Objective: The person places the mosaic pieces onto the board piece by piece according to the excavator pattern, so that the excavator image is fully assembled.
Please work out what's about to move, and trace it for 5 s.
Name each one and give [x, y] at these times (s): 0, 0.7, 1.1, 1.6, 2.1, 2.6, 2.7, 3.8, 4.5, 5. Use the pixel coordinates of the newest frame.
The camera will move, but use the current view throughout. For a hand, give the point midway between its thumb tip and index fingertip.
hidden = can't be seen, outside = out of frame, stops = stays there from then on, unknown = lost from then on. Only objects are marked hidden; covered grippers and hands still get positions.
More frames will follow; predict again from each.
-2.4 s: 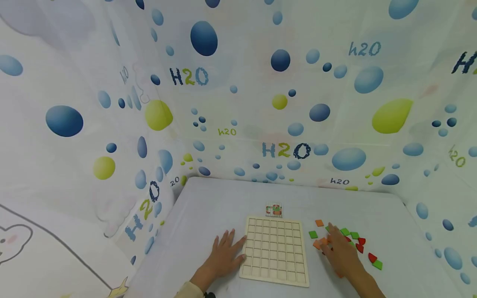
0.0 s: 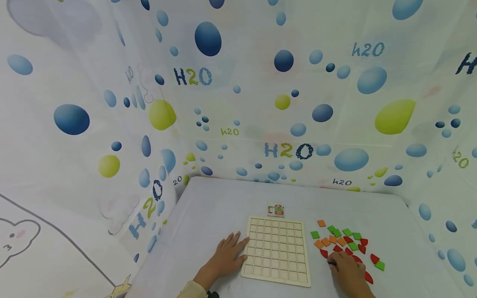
dark blue mosaic piece: [332, 263] [336, 263] [336, 262] [336, 253] [303, 235] [298, 236] [298, 237] [300, 240] stops
right hand: [323, 266] [327, 266] [328, 266] [328, 255] [296, 236] [291, 236] [291, 237] [292, 240] stops

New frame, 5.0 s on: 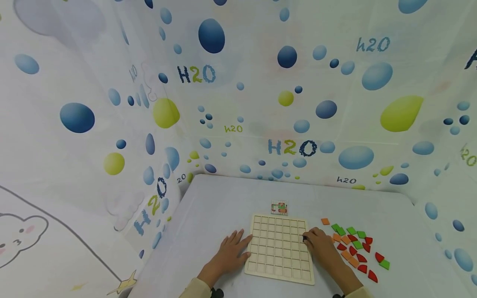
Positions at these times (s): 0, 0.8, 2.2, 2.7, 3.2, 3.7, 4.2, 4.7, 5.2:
orange square mosaic piece: [326, 221] [326, 221] [326, 221] [324, 221] [321, 222] [317, 224] [310, 243] [305, 247] [303, 246]
right hand: [297, 238] [295, 238] [315, 224] [321, 222] [318, 222] [313, 224] [304, 242] [298, 249] [297, 249]

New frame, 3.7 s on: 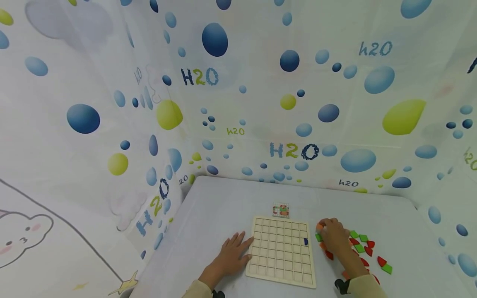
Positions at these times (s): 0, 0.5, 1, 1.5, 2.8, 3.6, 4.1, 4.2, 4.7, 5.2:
orange square mosaic piece: [319, 227] [311, 246] [306, 250] stops
right hand: [314, 227] [305, 245] [299, 252] [299, 252] [350, 244] [323, 259] [320, 260] [321, 262] [319, 262] [314, 258]

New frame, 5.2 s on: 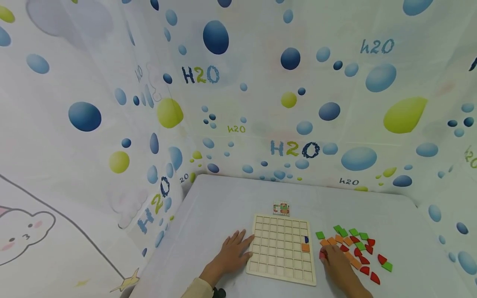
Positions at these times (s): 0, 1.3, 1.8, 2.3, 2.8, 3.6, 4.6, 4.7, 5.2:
red quarter-circle mosaic piece: [322, 256] [306, 256] stops
right hand: [315, 256] [298, 257] [299, 261] [308, 257] [349, 244] [348, 239] [341, 238] [342, 239] [344, 243]

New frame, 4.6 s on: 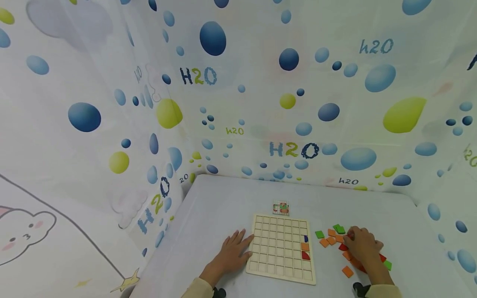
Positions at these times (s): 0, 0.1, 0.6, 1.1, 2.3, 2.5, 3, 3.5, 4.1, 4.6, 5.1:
red quarter-circle mosaic piece: [351, 235] [352, 236] [353, 238] [351, 240] [344, 241] [332, 246] [309, 259] [307, 263] stops
right hand: [341, 237] [341, 239] [344, 242] [342, 242] [334, 242] [324, 246] [301, 262] [299, 267] [299, 267] [300, 267] [310, 257]

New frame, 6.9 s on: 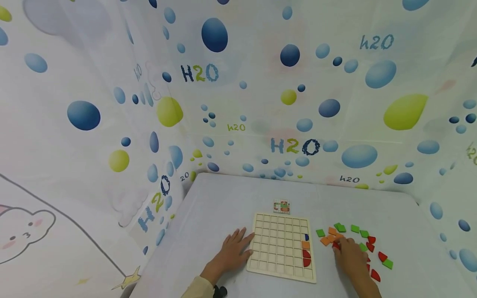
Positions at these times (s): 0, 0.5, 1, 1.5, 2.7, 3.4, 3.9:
red quarter-circle mosaic piece: [336, 244] [328, 246] [324, 237] [302, 228] [296, 228] stops
right hand: [330, 247] [320, 248] [316, 238] [295, 229] [292, 229] [315, 234] [314, 228]

